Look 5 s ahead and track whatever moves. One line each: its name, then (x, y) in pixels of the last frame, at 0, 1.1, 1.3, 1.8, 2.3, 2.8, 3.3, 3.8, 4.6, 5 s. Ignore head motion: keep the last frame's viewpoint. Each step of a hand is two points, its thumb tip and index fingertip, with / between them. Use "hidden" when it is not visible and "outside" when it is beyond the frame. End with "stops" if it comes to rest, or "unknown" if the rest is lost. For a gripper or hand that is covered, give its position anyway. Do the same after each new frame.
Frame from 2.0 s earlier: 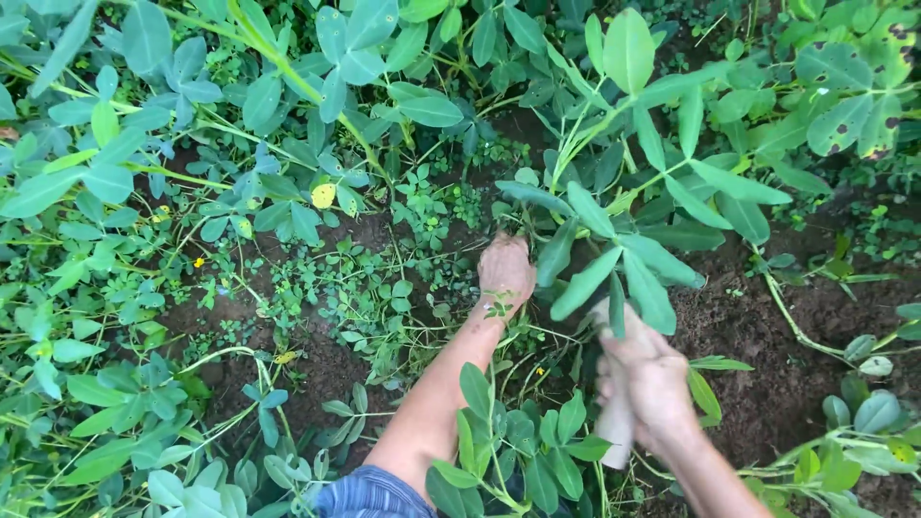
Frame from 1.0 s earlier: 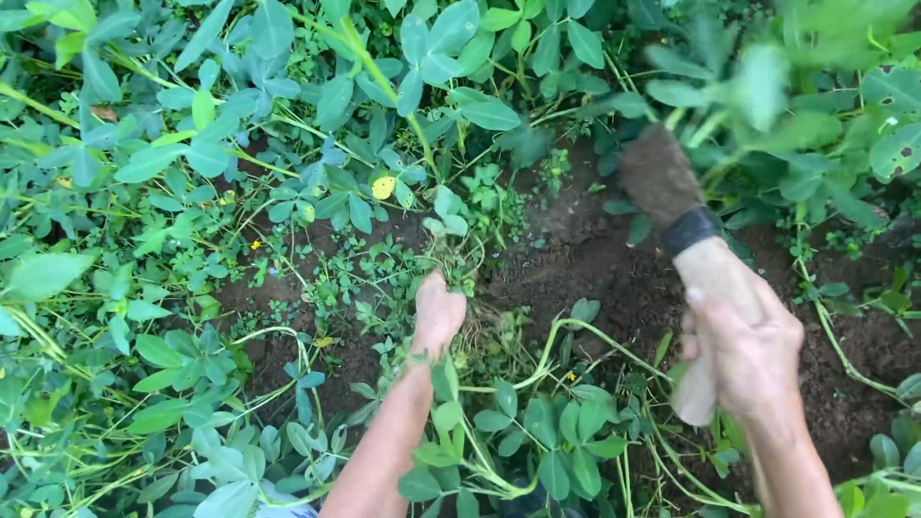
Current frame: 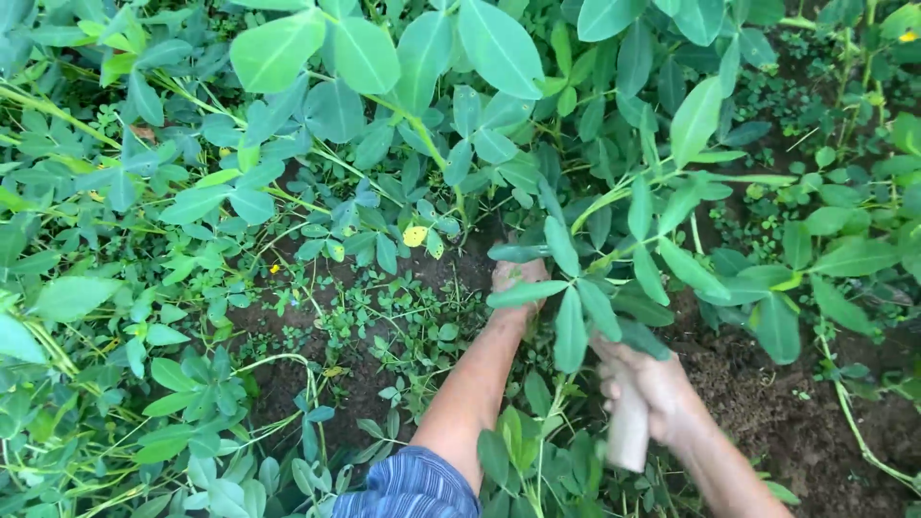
wooden-handled weeding trowel: (613, 354) (712, 334) (677, 363) (672, 363) (674, 362) (617, 316) (606, 298) (646, 387) (687, 415) (735, 495)
bunch of green weeds with roots: (524, 259) (611, 404) (574, 360) (559, 268) (532, 233) (511, 241) (533, 248) (499, 314) (526, 330) (582, 304)
left hand: (548, 274)/(534, 252) (577, 434)/(602, 408) (570, 389)/(580, 359) (535, 295)/(540, 274) (539, 242)/(513, 220) (530, 201)/(527, 191) (526, 233)/(530, 232) (500, 315)/(503, 318) (514, 356)/(516, 330) (601, 334)/(598, 316)
right hand: (604, 345)/(601, 338) (709, 376)/(730, 339) (673, 403)/(688, 360) (670, 398)/(684, 360) (671, 396)/(683, 362) (621, 340)/(620, 331) (605, 331)/(610, 293) (649, 434)/(660, 383) (679, 461)/(697, 405) outside/(735, 475)

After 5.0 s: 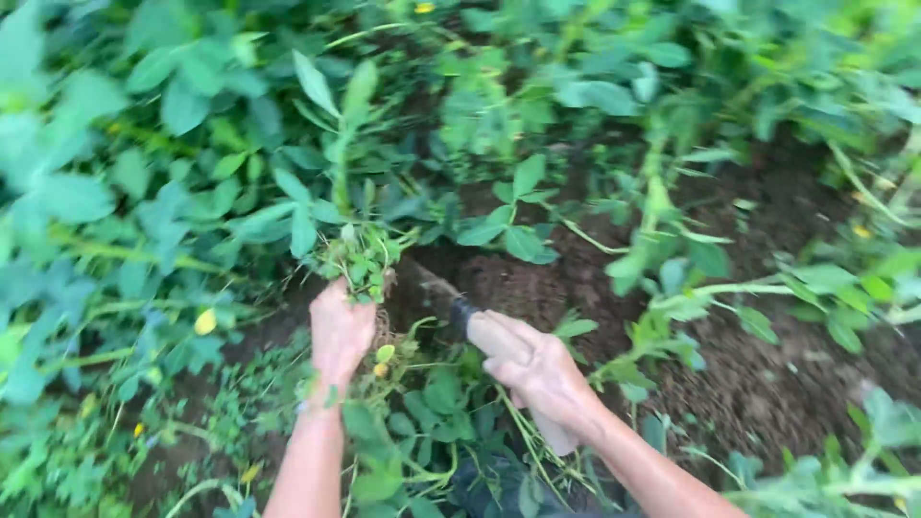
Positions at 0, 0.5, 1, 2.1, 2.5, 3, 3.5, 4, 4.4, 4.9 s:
wooden-handled weeding trowel: (482, 329) (703, 381) outside outside outside outside (833, 332) (611, 321) (526, 308) (444, 336)
bunch of green weeds with roots: (364, 281) (747, 180) outside outside outside outside hidden hidden hidden hidden
left hand: (375, 291)/(372, 281) (784, 184)/(805, 178) outside outside outside (814, 274)/(808, 255) (659, 190)/(642, 202) (486, 205)/(495, 210) (454, 311)/(482, 349) (278, 370)/(303, 334)
right hand: (490, 369)/(484, 318) (685, 388)/(671, 321) outside outside outside outside (837, 420)/(860, 334) (655, 372)/(634, 304) (556, 351)/(533, 300) (474, 346)/(476, 345)

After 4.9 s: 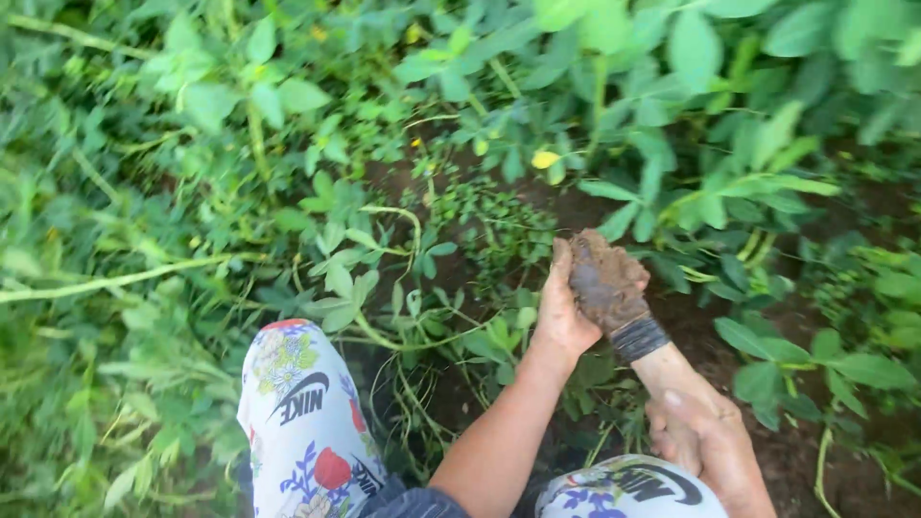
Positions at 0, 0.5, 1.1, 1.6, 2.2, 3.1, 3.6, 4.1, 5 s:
wooden-handled weeding trowel: (653, 360) (592, 299) (564, 241) (553, 328) (659, 340) (564, 264) (545, 235) (492, 234) (469, 268)
bunch of leafy weeds with thin stems: hidden hidden hidden hidden hidden hidden hidden (431, 236) (416, 215)
left hand: (556, 240)/(598, 243) (491, 212)/(524, 212) (451, 252)/(457, 235) (405, 336)/(406, 315) (497, 242)/(525, 225) (412, 250)/(421, 238) (513, 228)/(502, 225) (425, 196)/(425, 199) (449, 220)/(459, 214)
right hand: (668, 397)/(661, 393) (609, 326)/(600, 313) (572, 267)/(575, 267) (573, 361)/(570, 319) (666, 380)/(672, 352) (562, 285)/(569, 282) (539, 249)/(556, 249) (485, 245)/(495, 255) (465, 275)/(472, 282)

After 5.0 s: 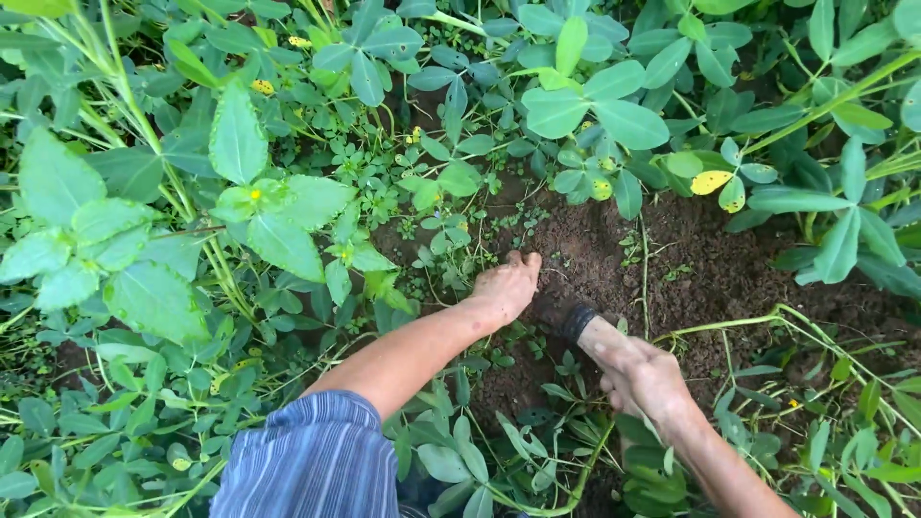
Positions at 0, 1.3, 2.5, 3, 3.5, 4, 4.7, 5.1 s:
wooden-handled weeding trowel: (594, 335) (597, 291) (584, 277) (566, 251) (627, 279) (573, 293) (531, 383) (489, 289)
bunch of leafy weeds with thin stems: (468, 281) (458, 214) (479, 188) (486, 191) (554, 244) (434, 287) (418, 298) (461, 299)
left hand: (517, 274)/(521, 261) (483, 209)/(471, 195) (505, 173)/(485, 167) (510, 170)/(505, 177) (587, 256)/(572, 300) (438, 278)/(439, 287) (413, 302)/(405, 309) (462, 312)/(459, 318)
right hand: (601, 349)/(602, 350) (599, 318)/(605, 293) (581, 301)/(595, 279) (565, 268)/(565, 270) (636, 311)/(636, 279) (584, 327)/(588, 294) (544, 409)/(550, 384) (492, 321)/(495, 283)

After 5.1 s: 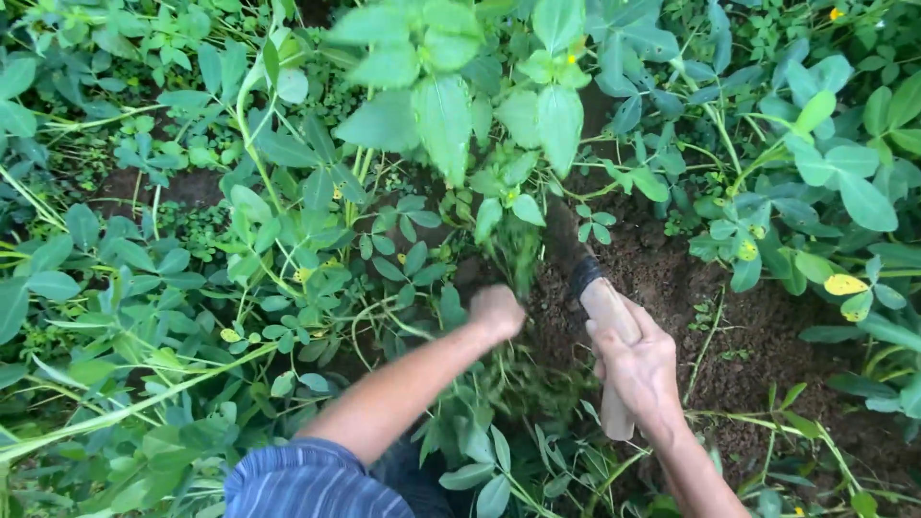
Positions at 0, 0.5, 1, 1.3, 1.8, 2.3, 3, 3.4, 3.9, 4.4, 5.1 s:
wooden-handled weeding trowel: (597, 296) (622, 284) (600, 329) (631, 352) (580, 356) (568, 355) (580, 380) (562, 355) (583, 339) (513, 313) (570, 312)
bunch of leafy weeds with thin stems: (518, 295) (598, 325) (458, 268) (463, 251) (536, 266) (508, 266) (516, 284) (527, 268) (399, 275) (456, 259) (453, 227)
left hand: (515, 307)/(508, 311) (619, 312)/(609, 317) (450, 249)/(455, 244) (464, 242)/(461, 235) (507, 292)/(533, 265) (493, 287)/(498, 273) (507, 307)/(515, 293) (506, 273)/(503, 300) (394, 273)/(383, 268) (472, 278)/(436, 250) (476, 257)/(431, 226)
right hand: (592, 326)/(601, 294) (623, 314)/(632, 276) (606, 366)/(621, 325) (627, 391)/(645, 350) (584, 372)/(583, 371) (572, 383)/(585, 346) (581, 394)/(588, 392) (570, 375)/(569, 365) (614, 392)/(614, 369) (520, 342)/(527, 341) (581, 363)/(587, 358)

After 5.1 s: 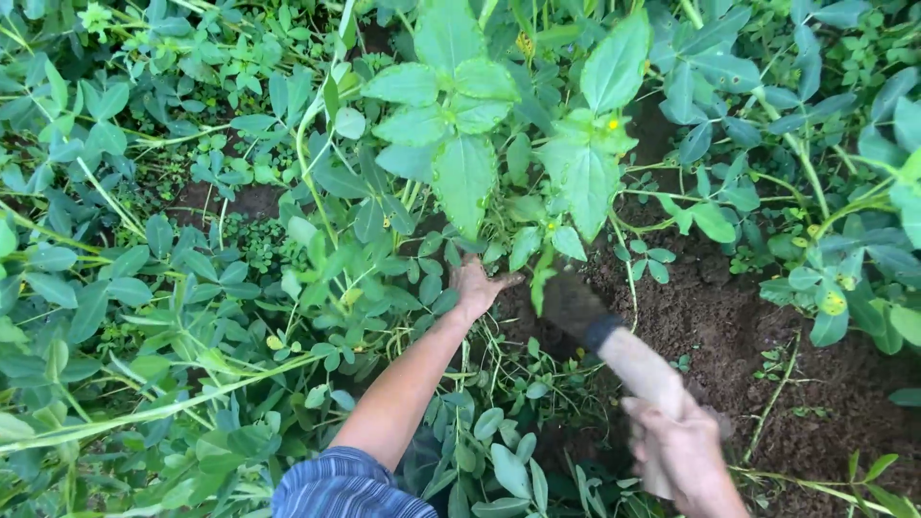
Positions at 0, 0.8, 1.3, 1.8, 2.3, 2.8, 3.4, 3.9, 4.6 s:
wooden-handled weeding trowel: (617, 348) (573, 295) (535, 355) (626, 319) (624, 324) (631, 312) (591, 316) (636, 317) (615, 303)
bunch of leafy weeds with thin stems: (497, 248) (519, 199) (478, 243) (481, 198) (533, 168) (534, 197) (534, 216) (512, 183) (521, 208)
left hand: (519, 280)/(475, 246) (521, 225)/(515, 217) (485, 266)/(487, 266) (498, 209)/(487, 219) (545, 194)/(508, 192) (540, 222)/(531, 207) (517, 250)/(510, 245) (522, 214)/(495, 229) (531, 232)/(538, 230)
right hand: (627, 404)/(635, 399) (576, 336)/(587, 330) (569, 433)/(572, 363) (635, 382)/(646, 367) (625, 384)/(643, 367) (632, 366)/(648, 360) (601, 384)/(629, 349) (645, 375)/(645, 370) (614, 372)/(635, 345)

